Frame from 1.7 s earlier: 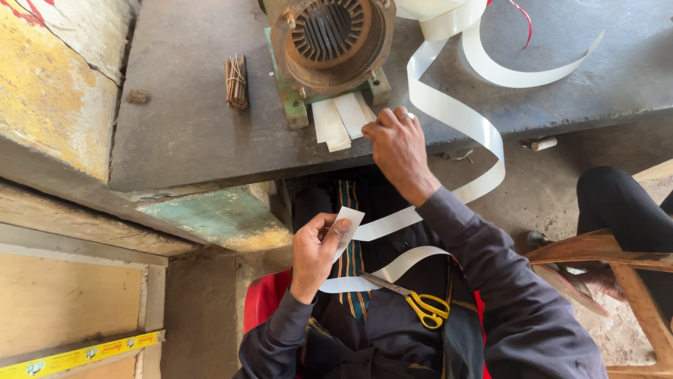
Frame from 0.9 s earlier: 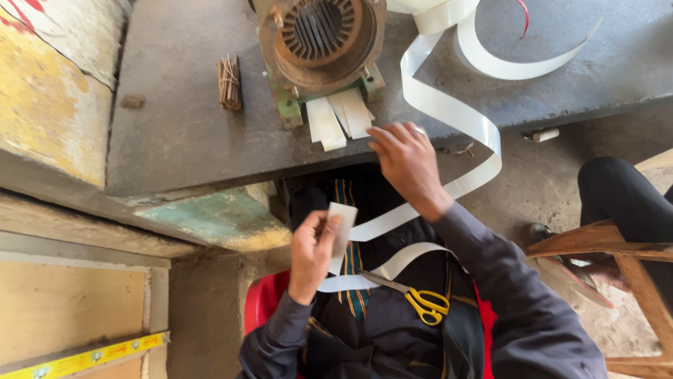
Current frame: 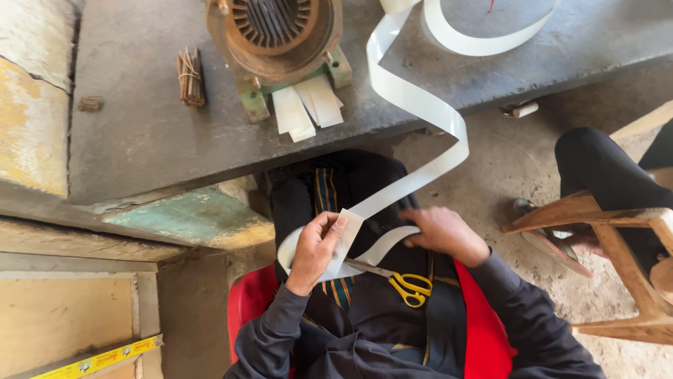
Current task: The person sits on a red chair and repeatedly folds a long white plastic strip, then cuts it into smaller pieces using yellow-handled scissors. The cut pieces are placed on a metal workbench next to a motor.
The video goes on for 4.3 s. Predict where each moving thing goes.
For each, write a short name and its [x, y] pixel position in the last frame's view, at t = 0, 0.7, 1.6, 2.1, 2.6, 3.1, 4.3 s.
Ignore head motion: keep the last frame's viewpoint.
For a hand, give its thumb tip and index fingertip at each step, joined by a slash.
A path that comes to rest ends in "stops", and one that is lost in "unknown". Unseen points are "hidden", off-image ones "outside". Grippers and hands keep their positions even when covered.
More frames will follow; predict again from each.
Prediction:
long white plastic strip: [452, 156] [459, 151] [477, 152] [487, 153] [511, 134] [493, 143] [514, 149]
short white plastic piece: [343, 240] [386, 208] [383, 148] [380, 153] [396, 155] [390, 150] [386, 153]
left hand: [344, 221]/[349, 226] [375, 194]/[387, 199] [383, 121]/[399, 110] [380, 121]/[397, 108] [403, 130]/[423, 127] [397, 125]/[412, 119] [392, 134]/[407, 127]
right hand: [410, 237]/[405, 215] [393, 190]/[400, 157] [393, 147]/[385, 141] [385, 157]/[376, 149] [397, 182]/[386, 174] [391, 171]/[381, 164] [388, 176]/[376, 157]

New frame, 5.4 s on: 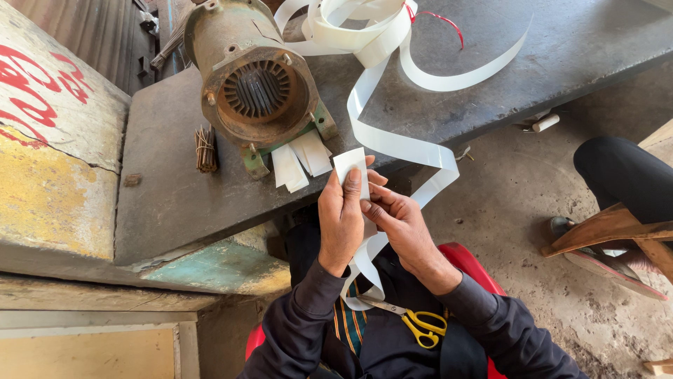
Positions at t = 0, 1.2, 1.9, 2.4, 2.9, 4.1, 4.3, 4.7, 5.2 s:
yellow-handled scissors: [409, 316] [409, 316] [409, 316] [409, 316] [409, 316] [397, 302] [398, 303] [404, 309] [386, 278]
long white plastic strip: [446, 177] [449, 176] [438, 183] [408, 171] [418, 188] [411, 189] stops
short white plastic piece: [357, 186] [341, 179] [322, 166] [278, 166] [330, 228] [331, 214] [337, 213] [333, 211] [339, 207]
left hand: [352, 169]/[371, 160] [325, 152]/[347, 144] [288, 140]/[313, 126] [242, 214]/[106, 201] [328, 220]/[330, 217] [332, 204]/[331, 202] [336, 205]/[335, 202] [330, 202]/[331, 200] [339, 198]/[338, 195]
right hand: [365, 204]/[356, 185] [355, 216]/[348, 211] [344, 191]/[337, 182] [326, 187]/[319, 182] [347, 230]/[341, 224] [410, 326]/[411, 305] [405, 324]/[409, 305] [417, 331]/[406, 305] [402, 323]/[381, 269]

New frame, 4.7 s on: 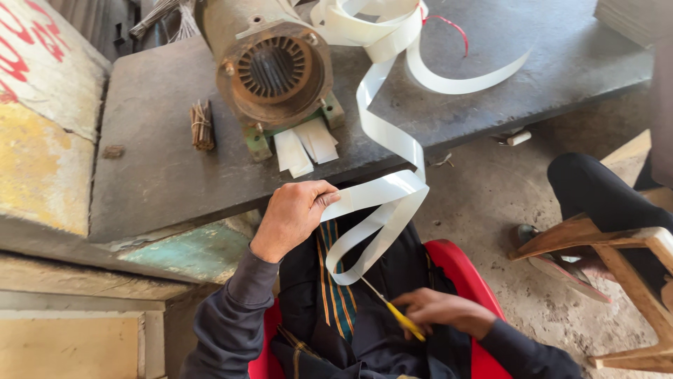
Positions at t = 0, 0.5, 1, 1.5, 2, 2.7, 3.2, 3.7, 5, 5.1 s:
yellow-handled scissors: [391, 307] [387, 274] [387, 211] [391, 206] [392, 209] [390, 210] [393, 211] [393, 210] [401, 307] [401, 307]
long white plastic strip: [419, 185] [418, 186] [426, 176] [428, 175] [430, 177] [430, 174] [434, 178] [426, 186] [406, 176] [403, 164]
short white plastic piece: [339, 203] [345, 200] [363, 174] [368, 169] [368, 171] [367, 171] [371, 178] [370, 184] [354, 236] [350, 236]
short white plastic piece: hidden hidden hidden hidden hidden hidden hidden hidden [396, 186] [513, 99]
left hand: [337, 194]/[336, 192] [347, 190]/[343, 187] [369, 163]/[366, 160] [372, 158]/[371, 153] [373, 159]/[373, 155] [372, 160]/[371, 155] [376, 167]/[374, 160] [374, 173]/[371, 167] [355, 235]/[354, 234] [350, 233]/[350, 233]
right hand: [402, 329]/[389, 303] [402, 319]/[375, 266] [398, 254]/[374, 202] [404, 247]/[381, 198] [402, 249]/[381, 198] [394, 249]/[382, 200] [393, 248]/[384, 200] [390, 243]/[386, 200] [468, 180]/[470, 167] [522, 154]/[533, 155]

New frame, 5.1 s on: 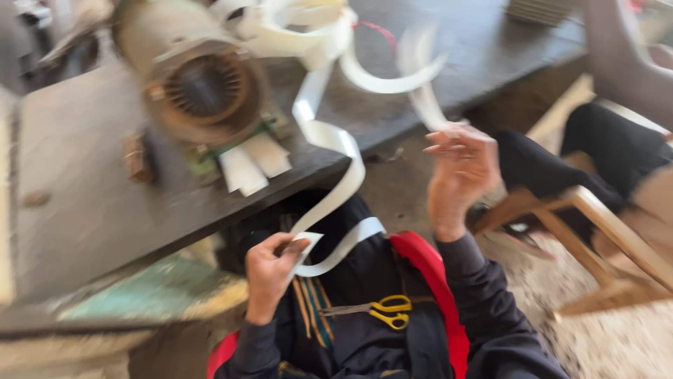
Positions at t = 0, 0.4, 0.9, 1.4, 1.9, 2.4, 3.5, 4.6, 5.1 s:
long white plastic strip: [353, 174] [353, 174] [353, 174] [353, 174] [353, 174] [349, 162] [339, 173] [374, 190] [348, 228]
short white plastic piece: [304, 244] [289, 242] [279, 238] [277, 238] [276, 237] [273, 255] [269, 259] [296, 262] [248, 242]
short white plastic piece: [423, 89] [250, 159] [244, 152] [250, 151] stops
left hand: [303, 241]/[303, 241] [292, 238]/[290, 236] [282, 234]/[281, 229] [283, 233]/[280, 228] [278, 232]/[278, 227] [274, 227]/[277, 225] [267, 230]/[272, 226] [295, 249]/[295, 240] [227, 230]/[237, 219]
right hand: [441, 138]/[450, 137] [274, 180]/[266, 174] [259, 154]/[241, 148] [267, 169]/[253, 164] [275, 171]/[253, 162] [352, 238]/[346, 220] [359, 216]/[362, 216] [307, 234]/[309, 227] [329, 313]/[323, 308]

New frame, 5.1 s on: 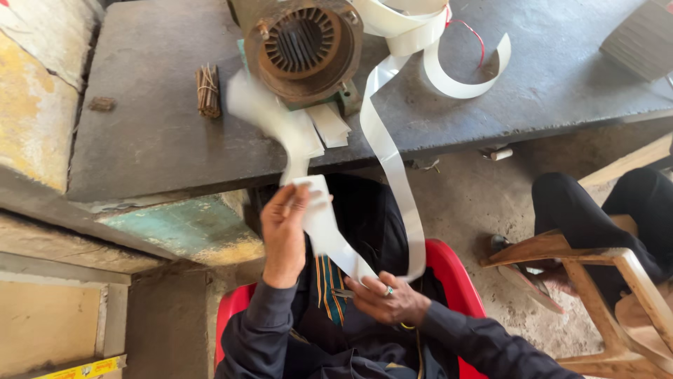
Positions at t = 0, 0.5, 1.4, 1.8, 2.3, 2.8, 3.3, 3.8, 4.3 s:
long white plastic strip: [412, 226] [434, 214] [464, 220] [479, 221] [485, 218] stops
short white plastic piece: [318, 211] [341, 220] [385, 174] [392, 177] [395, 176] stops
left hand: [304, 193]/[312, 186] [328, 200]/[311, 167] [395, 145]/[408, 139] [408, 143]/[418, 137] [411, 142]/[423, 139] stops
right hand: [363, 302]/[358, 295] [370, 255]/[373, 228] [389, 177]/[377, 174] [389, 185]/[378, 180] [390, 188]/[377, 179] [392, 188]/[377, 180] [391, 189]/[377, 184] stops

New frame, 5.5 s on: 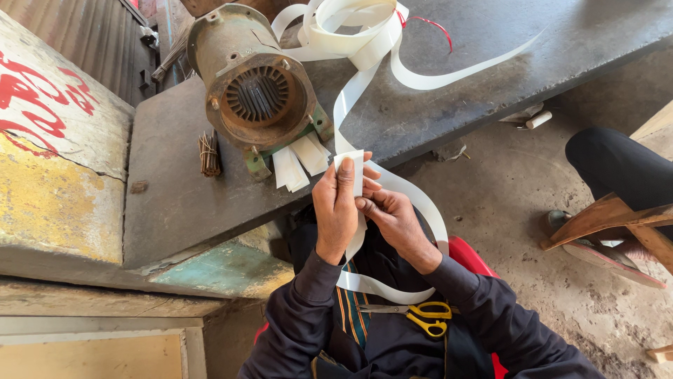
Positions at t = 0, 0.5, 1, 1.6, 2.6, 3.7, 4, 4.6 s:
yellow-handled scissors: [410, 310] [410, 310] [410, 310] [410, 310] [410, 313] [410, 255] [434, 238] [382, 268]
long white plastic strip: [434, 216] [433, 216] [433, 214] [435, 253] [426, 215] [420, 209] stops
short white plastic piece: [355, 189] [343, 184] [328, 183] [347, 201] [338, 189] [331, 191] [337, 197] [339, 204]
left hand: [346, 161]/[368, 155] [326, 148]/[352, 145] [298, 154]/[315, 138] [349, 191]/[351, 190] [339, 173]/[337, 175] [348, 200]/[371, 174] [332, 191]/[345, 164] [343, 188]/[349, 174]
right hand: [359, 202]/[350, 198] [350, 213]/[345, 211] [349, 208]/[345, 211] [358, 202]/[360, 194] [431, 332]/[419, 306] [434, 282]/[415, 250] [452, 275]/[429, 234] [403, 315]/[380, 260]

